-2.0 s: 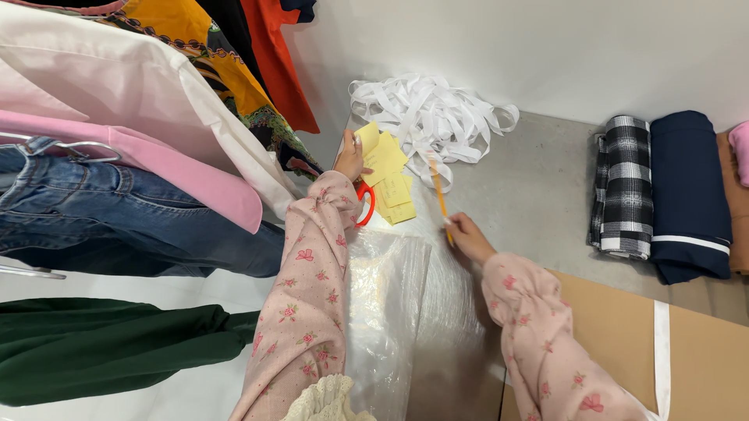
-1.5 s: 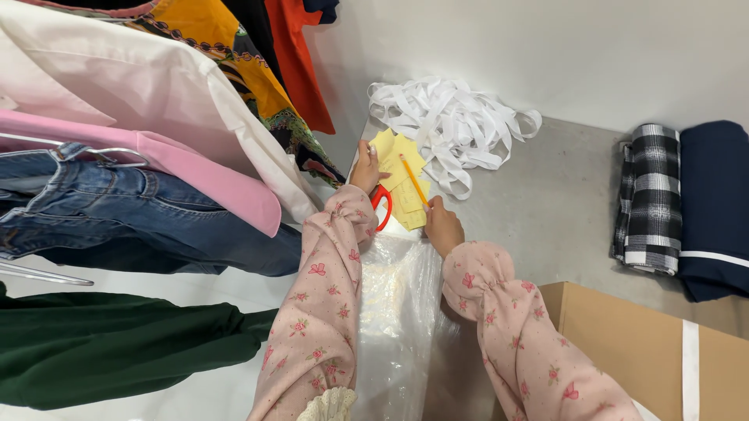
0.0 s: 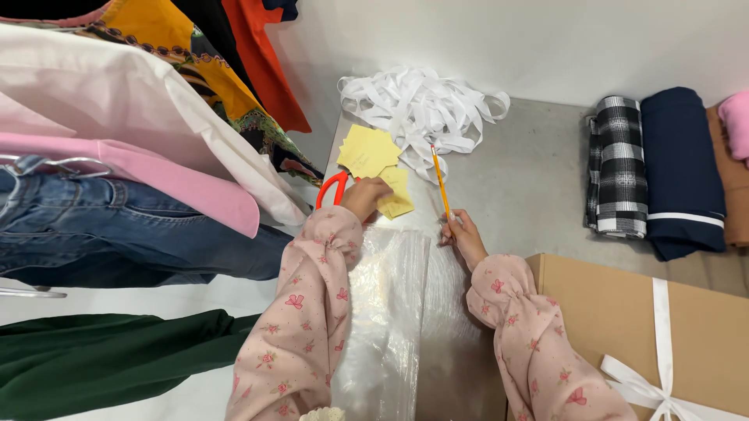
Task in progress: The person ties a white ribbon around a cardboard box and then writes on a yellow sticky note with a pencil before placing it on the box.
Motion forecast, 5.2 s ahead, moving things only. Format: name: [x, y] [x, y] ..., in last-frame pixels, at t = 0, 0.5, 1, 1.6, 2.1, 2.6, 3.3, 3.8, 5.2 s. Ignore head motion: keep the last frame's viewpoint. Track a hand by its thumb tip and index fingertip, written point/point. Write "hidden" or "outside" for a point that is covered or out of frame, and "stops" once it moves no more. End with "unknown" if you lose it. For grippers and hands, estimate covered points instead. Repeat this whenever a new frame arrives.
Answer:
yellow pencil: [441, 184] [441, 188] [427, 189] [405, 191] [388, 188] [420, 170] [593, 273] outside outside
yellow sticky note: [366, 150] [366, 150] [370, 149] [365, 151] [339, 138] [349, 152] [503, 316] outside outside
left hand: [378, 192]/[393, 196] [379, 177]/[363, 151] [374, 179]/[363, 153] [367, 176]/[360, 161] [329, 148]/[324, 145] [345, 165]/[343, 160] [474, 321]/[484, 320] [612, 409]/[608, 377] outside
right hand: [450, 214]/[443, 215] [451, 215]/[443, 217] [443, 215]/[437, 216] [429, 211]/[425, 211] [408, 213]/[408, 214] [434, 203]/[424, 206] [522, 311]/[529, 314] [703, 414]/[703, 418] outside

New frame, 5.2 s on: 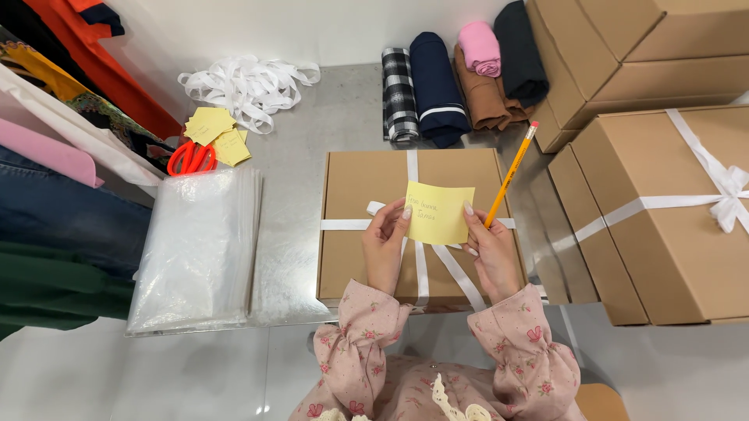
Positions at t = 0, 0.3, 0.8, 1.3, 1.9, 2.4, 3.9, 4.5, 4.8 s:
yellow pencil: [510, 174] [520, 187] [535, 193] [514, 200] [447, 211] [521, 196] [524, 199] [447, 186] [480, 192]
yellow sticky note: [439, 213] [456, 221] [461, 225] [447, 233] [442, 233] [434, 248] [449, 240] [438, 242] [427, 248]
left hand: [408, 211]/[405, 199] [448, 233]/[430, 205] [429, 222]/[417, 204] [415, 228]/[402, 215] [427, 234]/[427, 223] [408, 230]/[416, 232] [386, 233]/[394, 212] [413, 241]/[401, 222] [404, 244]/[383, 218]
right hand: [466, 209]/[461, 217] [476, 216]/[469, 222] [492, 223]/[486, 228] [476, 231]/[472, 236] [441, 243]/[436, 242] [474, 231]/[477, 220] [469, 237]/[480, 233] [435, 243]/[428, 244] [454, 241]/[455, 237]

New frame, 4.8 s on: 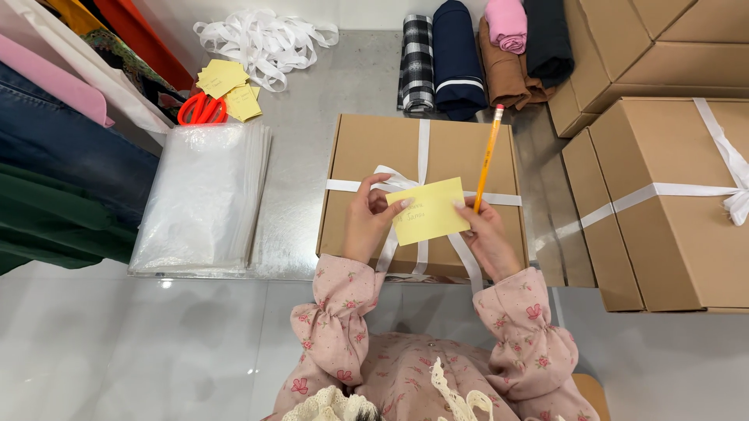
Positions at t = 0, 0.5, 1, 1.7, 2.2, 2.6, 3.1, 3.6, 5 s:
yellow pencil: [488, 158] [505, 159] [476, 154] [481, 152] [530, 163] [534, 172] [539, 154] [547, 141] [526, 139]
yellow sticky note: [428, 210] [435, 200] [416, 202] [417, 209] [459, 191] [463, 209] [473, 190] [468, 183] [457, 185]
left hand: [407, 204]/[388, 178] [425, 214]/[415, 187] [406, 216]/[398, 191] [419, 224]/[412, 202] [463, 213]/[455, 214] [461, 172]/[466, 203] [473, 191]/[471, 189] [470, 183]/[470, 187] [453, 191]/[454, 186]
right hand: [456, 205]/[458, 202] [457, 199]/[460, 200] [433, 201]/[437, 199] [439, 202]/[442, 198] [472, 199]/[482, 193] [486, 213]/[487, 202] [503, 184]/[496, 171] [489, 163]/[495, 167] [471, 176]/[477, 174]

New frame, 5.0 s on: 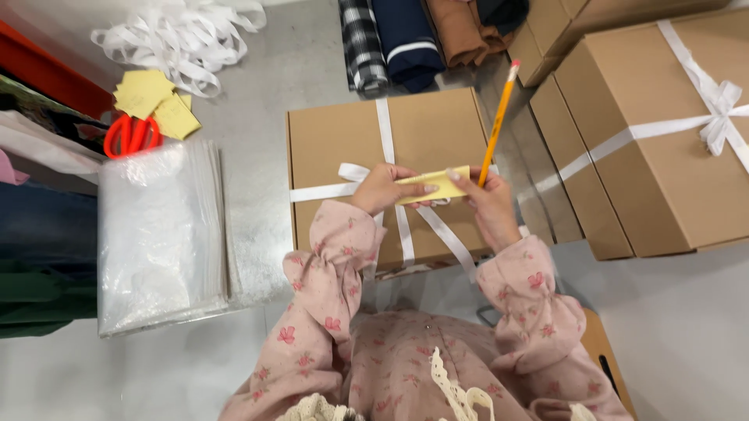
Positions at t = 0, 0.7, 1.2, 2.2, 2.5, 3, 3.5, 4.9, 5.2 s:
yellow pencil: [499, 123] [443, 137] [491, 119] [537, 161] [565, 132] [403, 119] [335, 106] [381, 100] [368, 99]
yellow sticky note: [434, 185] [422, 189] [430, 174] [486, 210] [417, 177] [368, 183] [344, 148] [327, 142] [321, 141]
left hand: [430, 193]/[431, 184] [409, 182]/[408, 186] [415, 164]/[404, 152] [486, 196]/[482, 191] [409, 167]/[405, 160] [361, 170]/[356, 167] [267, 144]/[270, 144] [322, 172]/[319, 156] [322, 172]/[320, 157]
right hand: [447, 174]/[453, 169] [415, 182]/[428, 186] [437, 158]/[445, 166] [491, 196]/[499, 195] [515, 172]/[521, 169] [401, 169]/[401, 156] [352, 143]/[356, 137] [337, 114]/[344, 118] [327, 109]/[339, 117]

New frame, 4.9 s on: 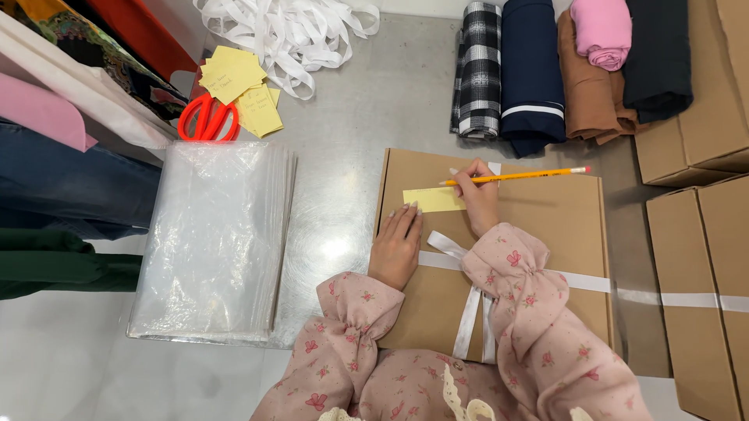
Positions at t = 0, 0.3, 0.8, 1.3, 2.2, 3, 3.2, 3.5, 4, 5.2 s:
yellow pencil: [515, 175] [505, 174] [469, 188] [465, 187] [469, 190] [473, 189] [473, 188] [472, 187] [471, 190] [500, 190]
right hand: [455, 171]/[462, 179] [450, 168]/[462, 181] [413, 181]/[425, 198] [412, 185]/[424, 198] [415, 184]/[425, 197] [423, 182]/[431, 196] [421, 183]/[429, 196] [419, 183]/[429, 197] [422, 183]/[431, 197] [441, 176]/[449, 190]

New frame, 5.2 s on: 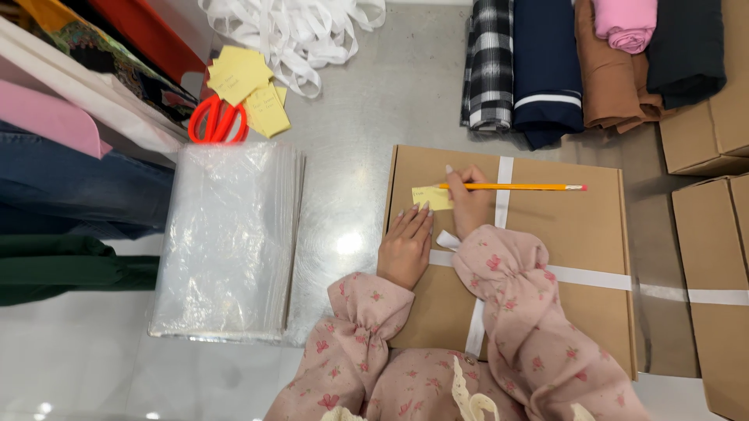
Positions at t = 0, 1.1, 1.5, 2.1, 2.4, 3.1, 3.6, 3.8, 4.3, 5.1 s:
yellow pencil: [513, 187] [522, 184] [511, 192] [518, 201] [519, 200] [516, 202] [516, 202] [524, 214] [527, 208] [499, 181]
left hand: [428, 231]/[434, 215] [444, 202]/[413, 188] [441, 202]/[419, 193] [445, 207]/[428, 198] [446, 204]/[430, 193] [440, 204]/[426, 200] [442, 198]/[419, 199] [439, 198]/[417, 204] [441, 200]/[417, 204] [438, 201]/[413, 209]
right hand: [450, 173]/[459, 188] [472, 163]/[479, 170] [447, 170]/[451, 185] [461, 168]/[458, 185] [463, 167]/[456, 183] [459, 171]/[453, 183] [459, 171]/[453, 183] [474, 171]/[465, 182] [463, 177]/[471, 187] [445, 175]/[451, 189]

